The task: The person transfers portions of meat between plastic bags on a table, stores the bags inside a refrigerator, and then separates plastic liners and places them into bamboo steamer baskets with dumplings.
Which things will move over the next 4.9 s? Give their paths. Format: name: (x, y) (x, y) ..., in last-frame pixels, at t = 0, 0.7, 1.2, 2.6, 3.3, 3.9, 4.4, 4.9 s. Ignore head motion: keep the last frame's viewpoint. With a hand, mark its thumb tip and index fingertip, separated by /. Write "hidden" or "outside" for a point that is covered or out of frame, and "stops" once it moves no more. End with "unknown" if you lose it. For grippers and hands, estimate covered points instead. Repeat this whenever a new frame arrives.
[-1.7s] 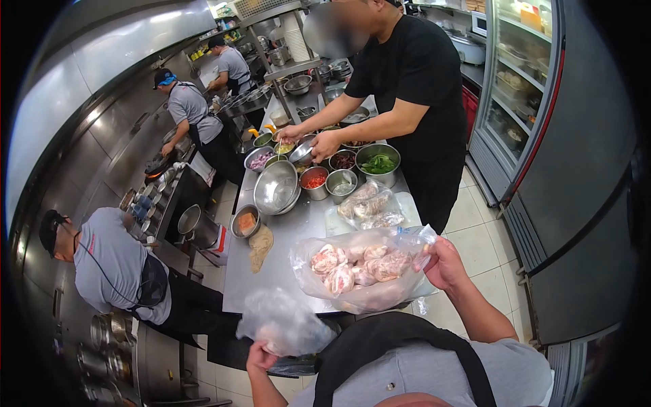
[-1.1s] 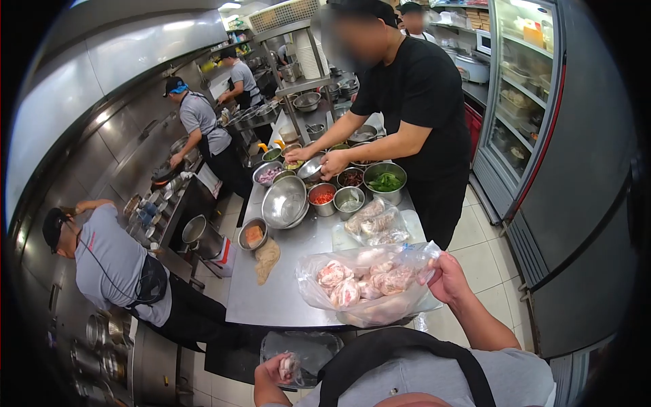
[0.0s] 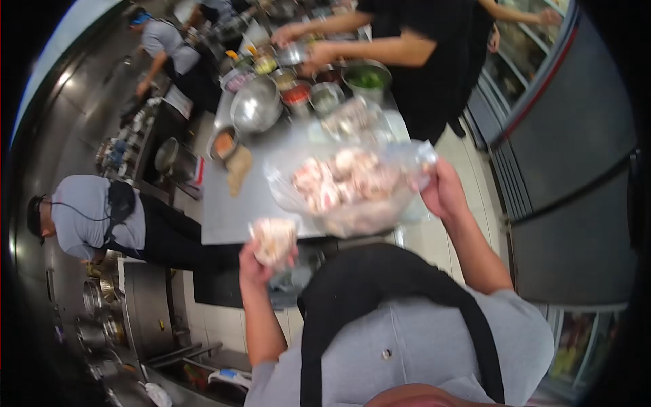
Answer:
large clear plastic bag of raw meat: (348, 188) (358, 185) (385, 174) (384, 190) (383, 192) (385, 198) (380, 189) (373, 191)
portion of raw meat: (275, 240) (350, 164) (372, 148) hidden hidden hidden hidden hidden
left hand: (252, 239)/(282, 225) (286, 211)/(284, 194) (330, 160)/(331, 154) (396, 179)/(390, 150) (373, 167)/(385, 160) (369, 169)/(361, 166) (375, 197)/(360, 201) (395, 175)/(385, 171)
right hand: (429, 159)/(418, 157) (438, 163)/(428, 159) (444, 154)/(443, 158) (373, 177)/(364, 165) (369, 200)/(379, 200) (380, 152)/(383, 148) (395, 152)/(399, 153) (399, 170)/(398, 174)

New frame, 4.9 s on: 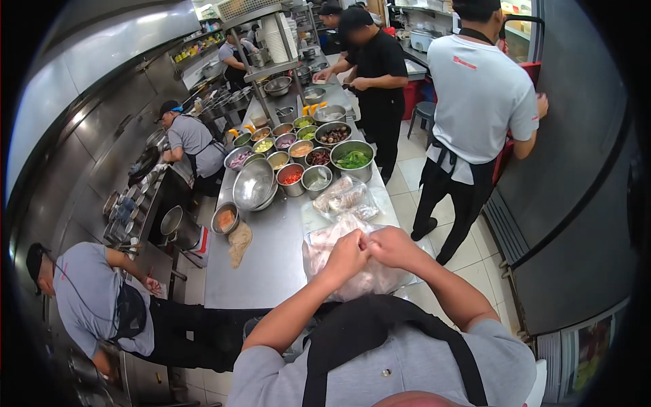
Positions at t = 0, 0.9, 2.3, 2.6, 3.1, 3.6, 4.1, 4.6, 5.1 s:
large clear plastic bag of raw meat: (354, 263) (350, 265) (382, 261) (387, 256) (387, 253) (386, 256) (391, 253) (442, 245) (574, 191)
gray refrigerator door: (572, 142) (572, 142) (572, 142) (572, 142) (589, 119) (600, 120) (556, 100) (467, 20) (467, 20)
left hand: (372, 247)/(363, 244) (359, 243)/(358, 242) (365, 259)/(362, 246) (375, 245)/(363, 247) (375, 238)/(363, 244) (371, 241)/(362, 246) (378, 236)/(365, 244) (440, 199)/(429, 211) (599, 179)/(598, 178)
right hand: (375, 243)/(376, 246) (365, 236)/(360, 239) (543, 244)/(540, 246) (592, 183)/(592, 188) (600, 154)/(602, 158) (584, 151)/(594, 156) (532, 125)/(547, 126) (449, 229)/(425, 249) (557, 200)/(543, 193)

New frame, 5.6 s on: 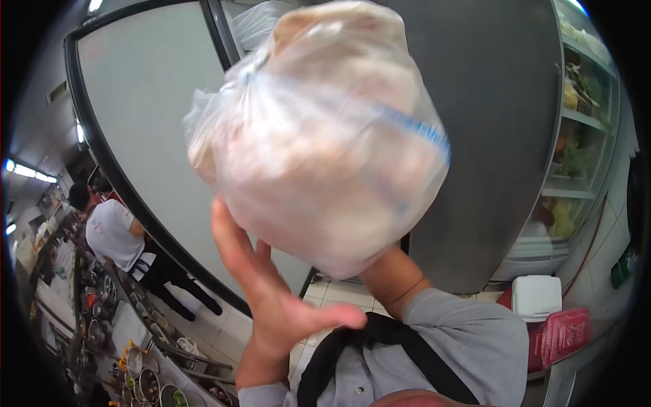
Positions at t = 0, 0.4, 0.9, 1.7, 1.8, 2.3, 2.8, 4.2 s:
large clear plastic bag of raw meat: (325, 142) (258, 68) (280, 22) (318, 12) stops
left hand: (367, 317)/(211, 204) (199, 136)/(207, 105) (265, 29)/(252, 17) (320, 5)/outside outside outside (302, 16)/(293, 2) outside
right hand: (350, 183)/(324, 158) (308, 70)/(299, 50) (322, 8)/outside (319, 1)/outside outside (320, 12)/(327, 1) (328, 45)/(333, 32) outside

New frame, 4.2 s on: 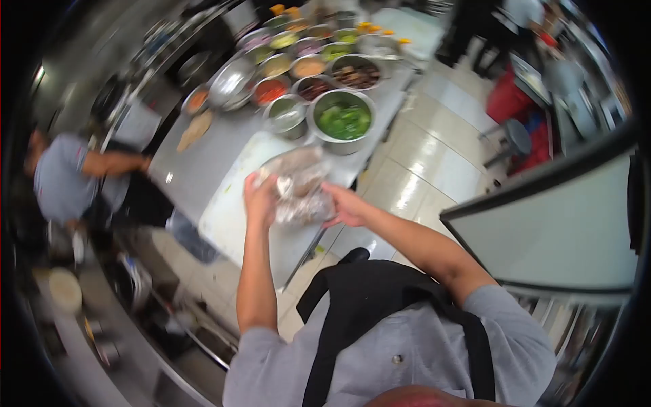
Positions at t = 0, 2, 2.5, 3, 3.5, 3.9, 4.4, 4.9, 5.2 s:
gray refrigerator door: (549, 234) (549, 234) (549, 234) (549, 234) (603, 239) (556, 287) (541, 335) (549, 348) (549, 348)

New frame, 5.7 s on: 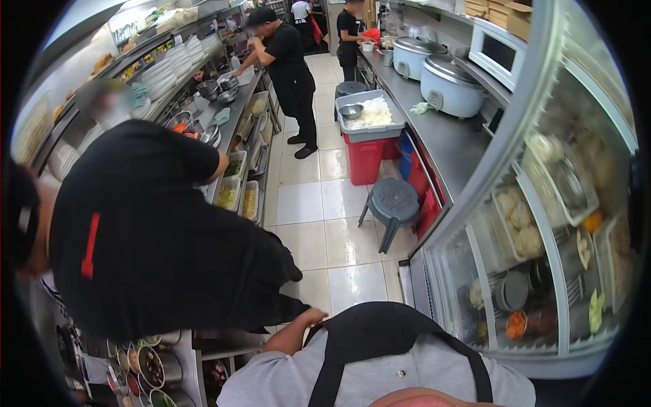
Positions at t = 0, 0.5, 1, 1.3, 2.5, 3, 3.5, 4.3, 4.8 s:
left hand: (330, 317)/(327, 319) (327, 217)/(322, 221) (286, 206)/(285, 210) (274, 167)/(273, 170) (289, 108)/(290, 111) (270, 75)/(268, 78) (238, 68)/(235, 69) (289, 72)/(288, 74) (287, 62)/(286, 64)
right hand: (440, 342)/(441, 346) (409, 246)/(410, 250) (336, 149)/(337, 154) (319, 147)/(319, 151) (304, 65)/(298, 67) (309, 78)/(309, 82) (306, 78)/(307, 81) (310, 57)/(310, 60) (322, 52)/(323, 54)

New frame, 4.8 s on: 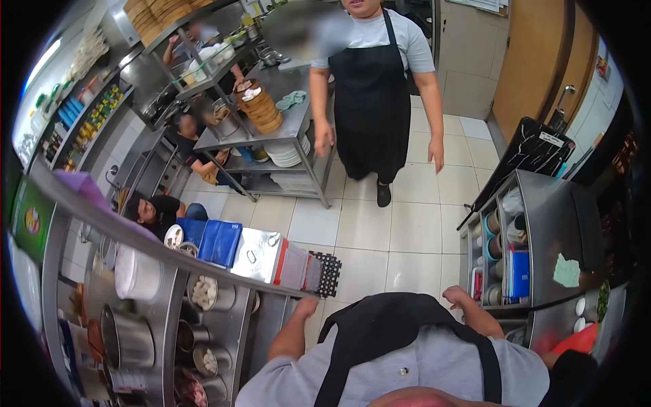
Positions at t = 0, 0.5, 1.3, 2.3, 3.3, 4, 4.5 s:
bamboo steamer basket of dumplings: (253, 95) (253, 95) (253, 95) (253, 95) (243, 91) (293, 75) (282, 71)
bamboo steamer basket of dumplings: hidden hidden (253, 95) (253, 95) (255, 93) (301, 77) (293, 77)
left hand: (318, 306)/(318, 305) (369, 270)/(368, 267) (374, 173)/(376, 178) (286, 66)/(283, 69) (229, 90)/(225, 97) (283, 69)/(284, 75) (275, 67)/(275, 72)
right hand: (440, 297)/(439, 297) (464, 216)/(463, 219) (437, 124)/(439, 127) (316, 76)/(315, 80) (260, 78)/(250, 79) (306, 70)/(300, 69) (296, 68)/(294, 71)

